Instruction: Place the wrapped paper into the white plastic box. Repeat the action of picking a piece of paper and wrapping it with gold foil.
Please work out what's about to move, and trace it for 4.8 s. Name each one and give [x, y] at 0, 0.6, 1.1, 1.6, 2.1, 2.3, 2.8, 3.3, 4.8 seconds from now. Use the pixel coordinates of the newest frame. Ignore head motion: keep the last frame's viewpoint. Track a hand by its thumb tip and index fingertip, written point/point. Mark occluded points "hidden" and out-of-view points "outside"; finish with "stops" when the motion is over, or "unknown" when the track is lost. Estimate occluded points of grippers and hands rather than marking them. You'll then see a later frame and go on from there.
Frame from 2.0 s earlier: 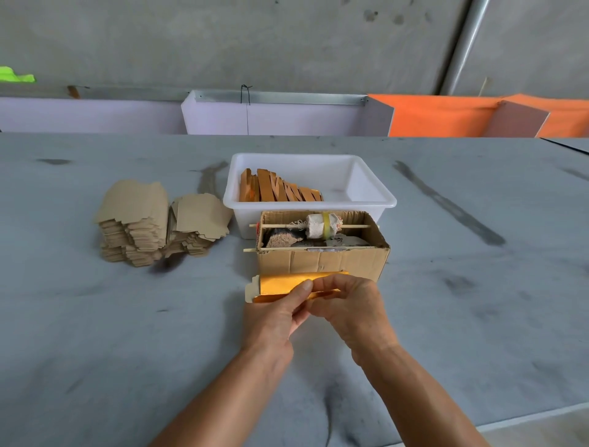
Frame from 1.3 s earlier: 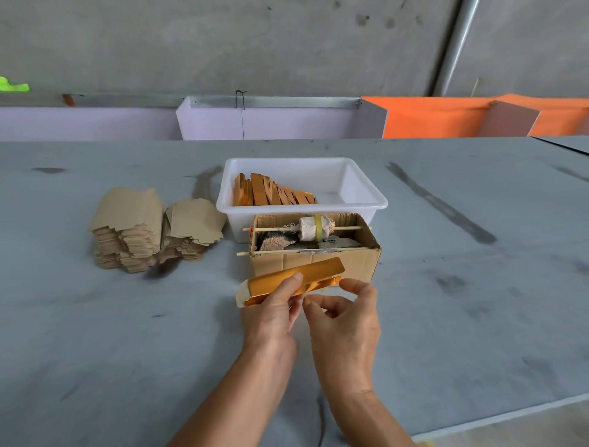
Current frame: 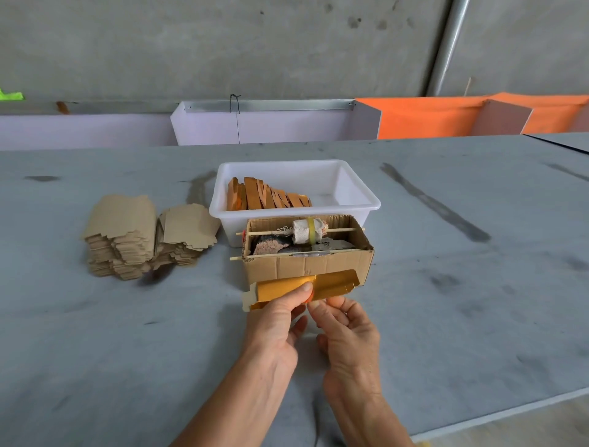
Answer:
gold foil paper sleeve: [303, 288] [318, 289] [318, 272] [279, 190] [281, 169] [292, 186] [280, 195] [280, 195] hidden
gold foil paper sheet with brown back: [188, 225] [188, 225] [188, 225] [188, 225] [188, 225] [188, 225] [188, 225] [187, 215] [227, 229]
left hand: [311, 285]/[296, 275] [313, 294]/[304, 288] [298, 286]/[292, 276] [265, 210]/[264, 212] [262, 177]/[257, 172] [250, 188]/[257, 184] [189, 207]/[201, 183] [145, 227]/[152, 196] [190, 216]/[182, 214]
right hand: [307, 304]/[324, 301] [320, 291]/[328, 300] [320, 275]/[321, 274] [272, 212]/[273, 214] [287, 180]/[289, 178] [302, 187]/[302, 190] [213, 191]/[210, 195] [180, 238]/[181, 236] [248, 217]/[252, 228]

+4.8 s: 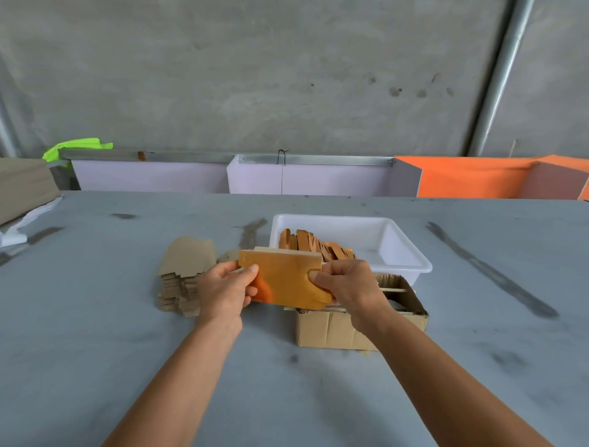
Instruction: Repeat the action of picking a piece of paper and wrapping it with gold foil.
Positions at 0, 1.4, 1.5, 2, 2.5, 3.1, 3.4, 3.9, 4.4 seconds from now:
gold foil paper sheet with brown back: [283, 279] [349, 326] [353, 324] [354, 326] [352, 381] [348, 388] [349, 389] [351, 390] [349, 401]
left hand: [254, 265]/[248, 262] [317, 281]/[311, 282] [332, 296]/[318, 300] [331, 328]/[338, 329] [338, 406]/[340, 421] [334, 397]/[326, 402] [332, 398]/[313, 405] [334, 417]/[330, 436] [326, 371]/[325, 354]
right hand: [307, 271]/[311, 282] [377, 311]/[373, 318] [381, 313]/[378, 321] [385, 333]/[385, 332] [376, 412]/[374, 416] [375, 398]/[379, 408] [372, 405]/[392, 417] [390, 409]/[370, 416] outside

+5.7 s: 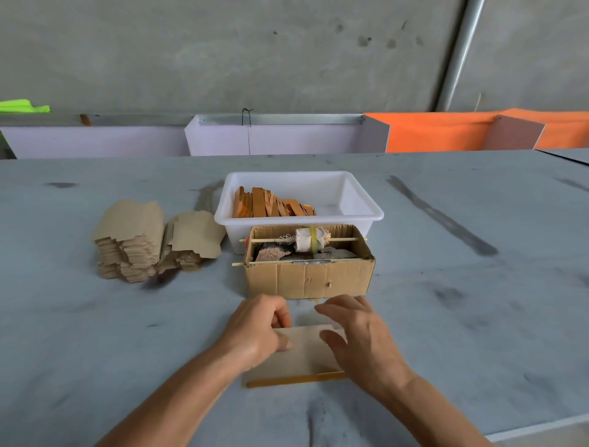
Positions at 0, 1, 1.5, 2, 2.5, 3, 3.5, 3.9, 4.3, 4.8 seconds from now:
gold foil paper sheet with brown back: [299, 356] [299, 355] [301, 355] [301, 356] [292, 330] [308, 313] [306, 317] [300, 301] [305, 298] [304, 296]
left hand: [294, 341]/[289, 328] [262, 386]/[266, 379] [251, 349]/[279, 336] [276, 321]/[280, 324] [261, 311]/[264, 314] [264, 330]/[282, 278] [292, 333]/[299, 315] [283, 301]/[285, 311] [281, 295]/[286, 308] [286, 298]/[283, 306]
right hand: [323, 325]/[311, 300] [338, 352]/[319, 355] [359, 364]/[333, 355] [341, 337]/[326, 330] [328, 358]/[327, 322] [339, 329]/[340, 321] [339, 328]/[341, 324] [338, 312]/[336, 297] [335, 311]/[332, 318] [335, 304]/[334, 310]

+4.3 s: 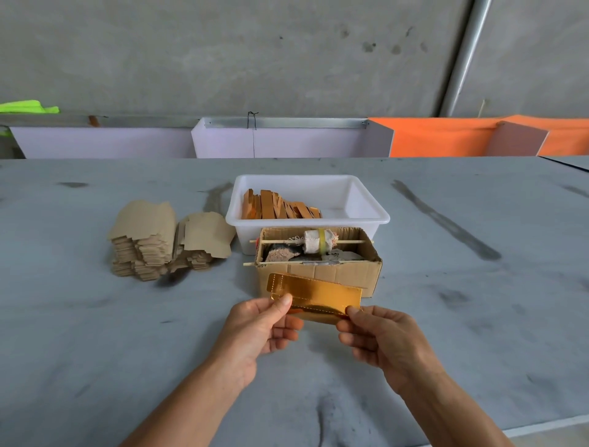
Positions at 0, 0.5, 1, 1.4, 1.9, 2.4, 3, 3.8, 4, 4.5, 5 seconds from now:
gold foil paper sheet with brown back: [315, 298] [314, 296] [316, 290] [315, 297] [314, 293] [318, 297] [329, 309] [324, 309] [326, 309] [324, 311] [316, 298]
left hand: [292, 294]/[297, 307] [296, 297]/[294, 305] [300, 303]/[299, 300] [303, 311]/[299, 300] [305, 302]/[286, 283] [319, 307]/[296, 283] [301, 295]/[306, 314] [312, 322]/[313, 305] [314, 323]/[316, 306] [312, 330]/[316, 306] [317, 309]/[316, 308]
right hand: [344, 311]/[341, 317] [344, 304]/[342, 309] [339, 303]/[344, 303] [337, 310]/[355, 307] [338, 303]/[364, 278] [325, 311]/[331, 301] [340, 319]/[338, 307] [324, 328]/[319, 326] [322, 322]/[322, 328] [339, 311]/[347, 320] [332, 310]/[330, 309]

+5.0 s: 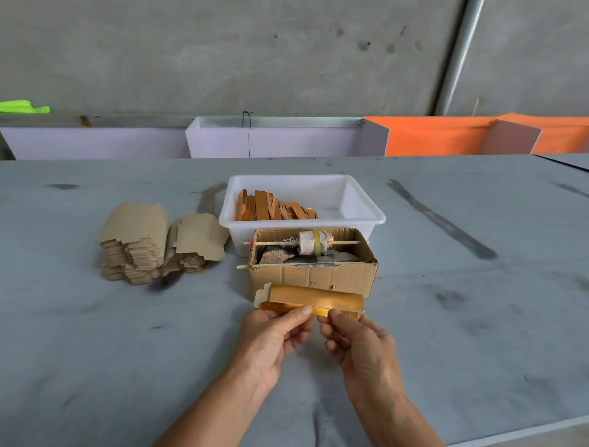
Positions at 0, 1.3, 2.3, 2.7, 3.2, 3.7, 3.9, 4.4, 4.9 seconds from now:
right hand: [327, 314]/[325, 313] [328, 250]/[330, 248] [315, 263]/[324, 252] [320, 263]/[327, 251] [319, 264]/[325, 253] [322, 266]/[325, 257] [324, 265]/[326, 255] [323, 263]/[328, 251] [329, 261]/[329, 251]

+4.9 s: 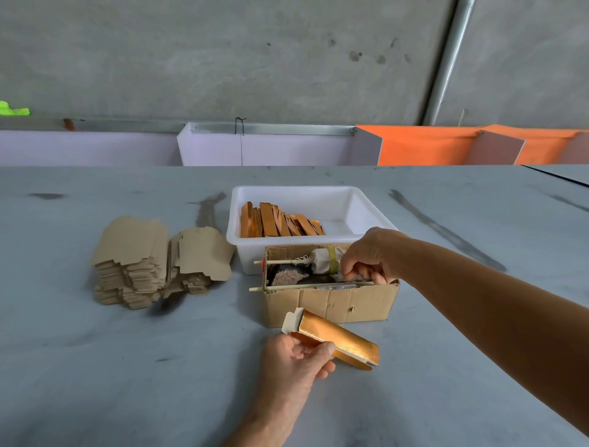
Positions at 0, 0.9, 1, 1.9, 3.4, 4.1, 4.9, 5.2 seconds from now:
gold foil paper sheet with brown back: [333, 338] [318, 304] [318, 305] [317, 306] [317, 325] [316, 330] [312, 333] [310, 341]
left hand: [332, 343]/[330, 343] [312, 306]/[310, 304] [311, 305]/[311, 304] [312, 305]/[311, 307] [320, 329]/[320, 325] [324, 333]/[323, 332] [321, 338]/[320, 338] [327, 334]/[319, 337]
right hand: [349, 281]/[351, 271] [344, 278]/[348, 262] [343, 278]/[348, 264] [346, 292]/[361, 278] [334, 342]/[344, 338] [329, 347]/[331, 334] [324, 351]/[324, 337] [325, 360]/[326, 345]

